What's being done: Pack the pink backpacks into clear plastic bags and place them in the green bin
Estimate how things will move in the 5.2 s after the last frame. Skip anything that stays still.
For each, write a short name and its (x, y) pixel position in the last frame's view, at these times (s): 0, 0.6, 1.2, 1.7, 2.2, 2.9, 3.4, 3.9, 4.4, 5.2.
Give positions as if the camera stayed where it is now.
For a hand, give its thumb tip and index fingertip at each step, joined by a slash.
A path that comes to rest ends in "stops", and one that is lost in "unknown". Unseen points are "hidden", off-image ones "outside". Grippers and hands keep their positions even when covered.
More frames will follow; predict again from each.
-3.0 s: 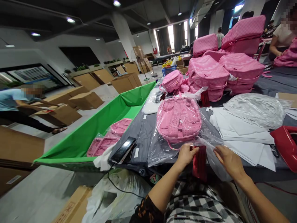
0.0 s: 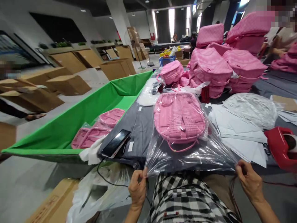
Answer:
clear plastic bag: (183, 135) (187, 137) (186, 135) (185, 130) (185, 129) (187, 124) (185, 125) (185, 125) (184, 125) (182, 123)
left hand: (145, 170)/(142, 179) (152, 160)/(152, 167) (144, 167)/(148, 161) (143, 156)/(148, 157) (180, 154)/(173, 146) (180, 139)/(174, 142) (182, 138)/(174, 142) (185, 140)/(173, 143) (183, 139)/(173, 143) (181, 138)/(174, 142)

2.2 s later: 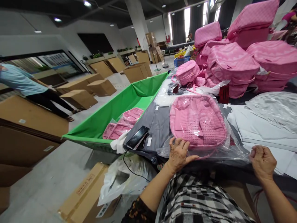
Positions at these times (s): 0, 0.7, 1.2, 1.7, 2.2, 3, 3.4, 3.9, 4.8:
clear plastic bag: (200, 129) (202, 124) (201, 124) (201, 125) (200, 125) (198, 123) (198, 123) (198, 124) (196, 125)
left hand: (195, 154)/(188, 144) (196, 138)/(189, 141) (198, 138)/(189, 141) (201, 140)/(189, 142) (199, 139)/(189, 141) (196, 138)/(189, 141) (185, 142)/(184, 138) (180, 134)/(176, 138) (183, 135)/(177, 137)
right hand: (254, 143)/(253, 148) (249, 136)/(248, 140) outside outside outside (212, 132)/(219, 131) (208, 143)/(214, 138) (217, 137)/(217, 138) unknown

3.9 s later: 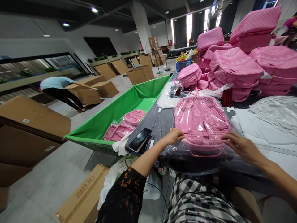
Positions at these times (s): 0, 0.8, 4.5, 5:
pink camouflage backpack: (235, 66) (235, 66) (251, 64) (219, 139)
left hand: (185, 137)/(181, 141) (188, 138)/(181, 140) (190, 128)/(191, 127) (183, 125)/(184, 121)

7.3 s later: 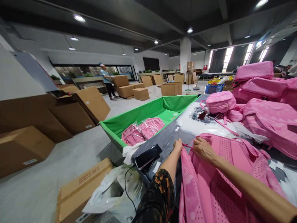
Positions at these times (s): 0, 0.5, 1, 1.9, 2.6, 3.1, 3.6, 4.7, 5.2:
pink camouflage backpack: (225, 186) (230, 196) (235, 205) (242, 200) (246, 222) (236, 206) (240, 207) stops
left hand: (184, 137)/(182, 138) (185, 125)/(182, 125) (217, 142)/(215, 137) (263, 169)/(261, 169) (267, 180)/(262, 176) outside (259, 215)/(251, 185) (237, 199)/(239, 182) (238, 199)/(241, 182)
right hand: (192, 148)/(194, 153) (207, 138)/(206, 141) (256, 204)/(251, 203) (287, 190)/(296, 194) outside (228, 150)/(234, 148) (253, 149)/(251, 149) unknown

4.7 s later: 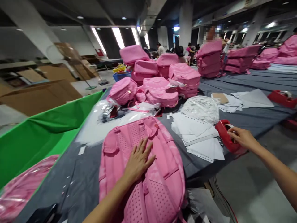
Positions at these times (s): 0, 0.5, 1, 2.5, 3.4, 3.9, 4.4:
small black thread snips: hidden hidden hidden (157, 118) (157, 116) (220, 139) hidden
left hand: (154, 155)/(152, 143) (154, 155)/(152, 143) (149, 120)/(150, 115) (150, 116)/(151, 118) (147, 115)/(149, 117) unknown
right hand: (225, 132)/(227, 136) (219, 139)/(216, 140) unknown

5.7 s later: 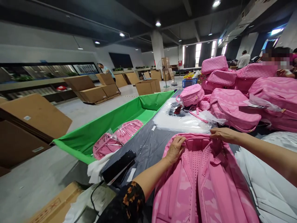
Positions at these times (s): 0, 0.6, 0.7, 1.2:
pink camouflage backpack: (200, 183) (204, 178) (203, 176) (198, 166)
left hand: (182, 146)/(188, 140) (231, 181)/(237, 177) (241, 193)/(244, 188) (244, 193)/(248, 196)
right hand: (214, 135)/(215, 140) (214, 132)/(217, 135) (215, 132)/(217, 136) (193, 129)/(194, 132)

